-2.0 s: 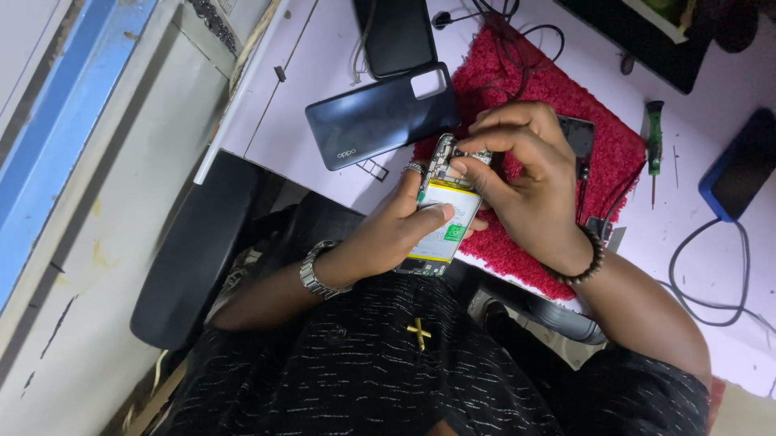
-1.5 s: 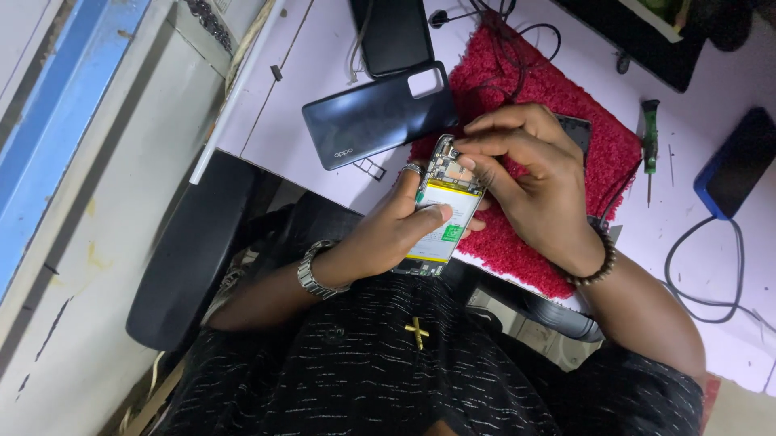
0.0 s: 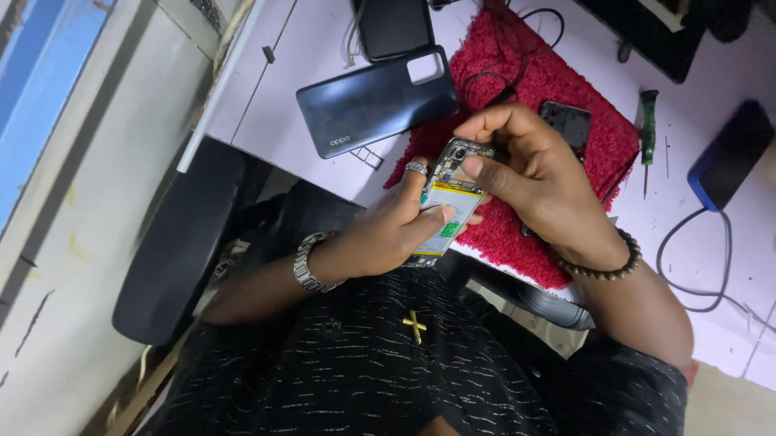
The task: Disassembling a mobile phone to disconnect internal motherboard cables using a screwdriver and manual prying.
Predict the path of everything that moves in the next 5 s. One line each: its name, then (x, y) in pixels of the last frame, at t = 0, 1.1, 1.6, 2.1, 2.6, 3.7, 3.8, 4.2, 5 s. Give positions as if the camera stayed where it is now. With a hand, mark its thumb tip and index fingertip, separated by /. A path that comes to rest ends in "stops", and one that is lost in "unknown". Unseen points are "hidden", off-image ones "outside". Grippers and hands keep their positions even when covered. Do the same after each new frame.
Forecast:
opened phone with exposed battery: (445, 205) (445, 210) (445, 207) (442, 207) (432, 195) (418, 153) (438, 151) (475, 202) (468, 181)
left hand: (447, 212)/(429, 201) (447, 223)/(442, 180) (446, 211)/(436, 196) (447, 208)/(432, 192) (440, 198)/(447, 159) (443, 202)/(431, 116) (439, 224)/(412, 185) (455, 188)/(458, 194) (428, 174)/(429, 178)
right hand: (470, 161)/(461, 135) (450, 164)/(453, 151) (470, 146)/(454, 136) (450, 151)/(451, 135) (487, 138)/(469, 107) (416, 231)/(442, 141) (471, 220)/(461, 137) (534, 233)/(471, 172) (579, 123)/(580, 99)

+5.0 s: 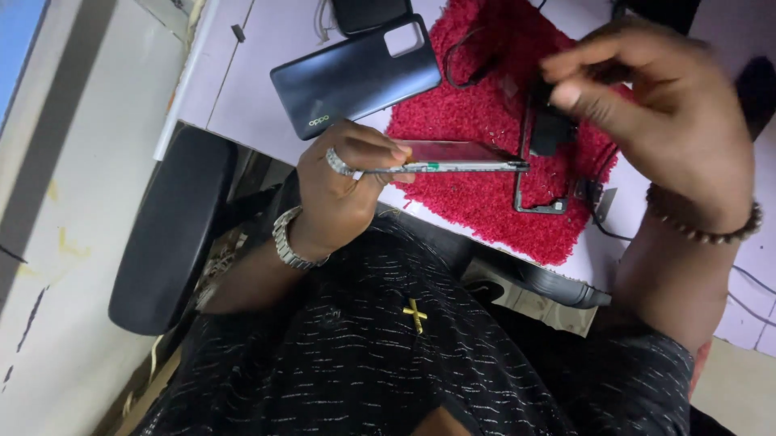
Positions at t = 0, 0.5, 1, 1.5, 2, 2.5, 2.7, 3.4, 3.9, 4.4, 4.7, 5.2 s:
opened phone with exposed battery: (441, 160) (432, 152) (436, 148) (443, 141) stops
left hand: (402, 156)/(399, 159) (409, 151)/(394, 147) (411, 146)/(394, 140) (414, 138)/(396, 130) stops
right hand: (552, 93)/(553, 67) (439, 150)/(427, 139) (433, 148)/(428, 139) (435, 135)/(431, 133) (440, 131)/(433, 141) (435, 129)/(428, 136) (433, 127)/(429, 142) (435, 125)/(437, 141) stops

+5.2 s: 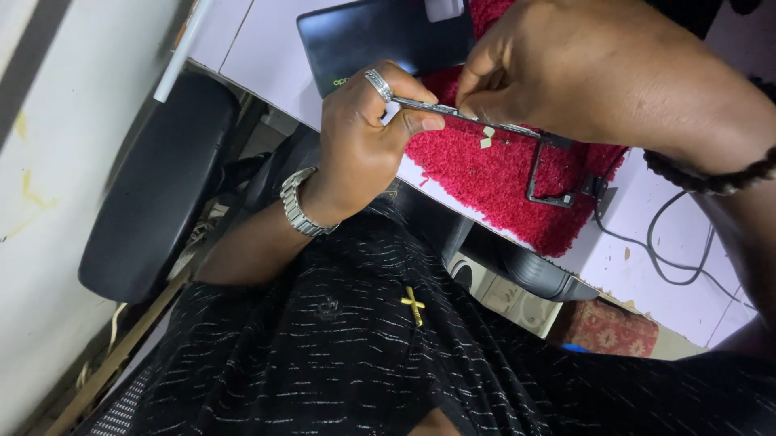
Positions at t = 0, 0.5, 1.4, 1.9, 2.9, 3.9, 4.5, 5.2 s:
opened phone with exposed battery: (477, 120) (476, 119) (476, 115) (480, 107) (476, 174) (448, 129) stops
black phone midframe: (552, 172) (552, 172) (552, 172) (552, 172) (552, 172) (552, 172) (568, 128) (593, 121)
left hand: (446, 111)/(426, 102) (443, 111)/(425, 102) (443, 108)/(427, 97) (443, 103)/(425, 91) (426, 178)/(443, 110) (365, 62)/(445, 37) (367, 69)/(437, 43) (370, 66)/(450, 33)
right hand: (472, 102)/(466, 124) (469, 104)/(463, 119) (484, 88)/(481, 126) (521, 115)/(536, 79) (462, 236)/(569, 166) (605, 178)/(603, 156) (523, 154)/(607, 125) (564, 161)/(641, 123)

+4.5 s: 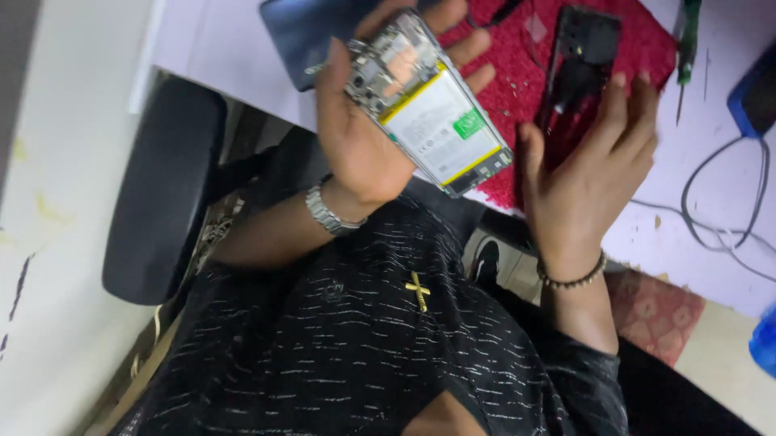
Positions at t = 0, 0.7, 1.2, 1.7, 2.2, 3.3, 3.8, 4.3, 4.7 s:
opened phone with exposed battery: (427, 107) (426, 105) (429, 103) (422, 94) (430, 102) (417, 99) (470, 117) (496, 130) (491, 125)
black phone midframe: (576, 87) (600, 76) (538, 113) (436, 86) (432, 99) (419, 96) (473, 114) (497, 129) (492, 122)
dark blue Oppo back cover: (327, 27) (327, 27) (327, 27) (327, 27) (327, 27) (327, 27) (341, 52) (358, 40) (358, 40)
left hand: (337, 49)/(406, 9) (339, 45)/outside (330, 48)/outside (311, 37)/outside (339, 38)/outside (353, 47)/outside (357, 42)/(428, 9) (513, 154)/(515, 99) (503, 137)/(487, 114)
right hand: (526, 121)/(621, 78) (570, 126)/(657, 72) (563, 180)/(563, 122) (437, 162)/(471, 105) (423, 169)/(453, 112) (413, 190)/(471, 108) (500, 166)/(513, 129) (524, 172)/(520, 138) (525, 165)/(519, 137)

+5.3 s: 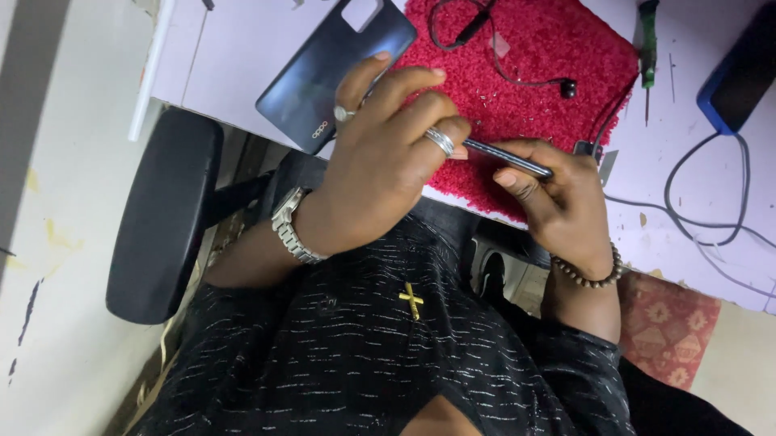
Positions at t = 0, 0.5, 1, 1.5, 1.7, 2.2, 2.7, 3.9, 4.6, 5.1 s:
opened phone with exposed battery: (463, 143) (457, 143) (453, 141) (450, 140) (449, 142) (449, 141) (460, 148) (456, 142) (496, 154) (472, 139)
black phone midframe: (464, 142) (458, 142) (454, 139) (450, 138) (449, 141) (449, 139) (460, 147) (456, 141) (497, 148) (475, 136)
left hand: (475, 142)/(461, 132) (487, 140)/(474, 144) (490, 152)/(504, 147) (486, 156)/(496, 147) (485, 152)/(494, 149) (495, 151)/(508, 137) (510, 167)/(521, 157) (524, 190)/(525, 170) (409, 132)/(418, 97) (412, 130)/(398, 39)
right hand: (496, 173)/(492, 150) (491, 175)/(485, 151) (494, 179)/(497, 149) (496, 175)/(505, 154) (504, 173)/(502, 153) (515, 178)/(514, 154) (513, 191)/(560, 159) (506, 189)/(558, 149) (551, 192)/(615, 190) (530, 216)/(546, 220)

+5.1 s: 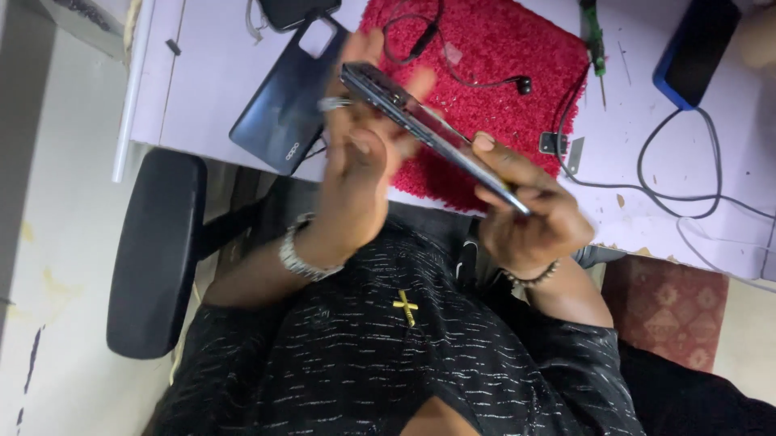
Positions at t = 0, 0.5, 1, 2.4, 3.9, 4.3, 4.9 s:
opened phone with exposed battery: (434, 138) (377, 131) (403, 136) (421, 135) (388, 144) (387, 150) (373, 143)
black phone midframe: (436, 134) (377, 125) (405, 135) (423, 135) (385, 137) (384, 143) (370, 139)
left hand: (375, 135)/(354, 55) (315, 87)/(388, 43) (377, 79)/(375, 63) (426, 97)/(397, 61) (291, 110)/(362, 68) (297, 128)/(329, 81) (269, 129)/(293, 58)
right hand: (499, 205)/(517, 207) (379, 219)/(398, 177) (430, 214)/(431, 170) (445, 184)/(441, 171) (384, 231)/(467, 159) (401, 225)/(485, 164) (402, 243)/(500, 159)

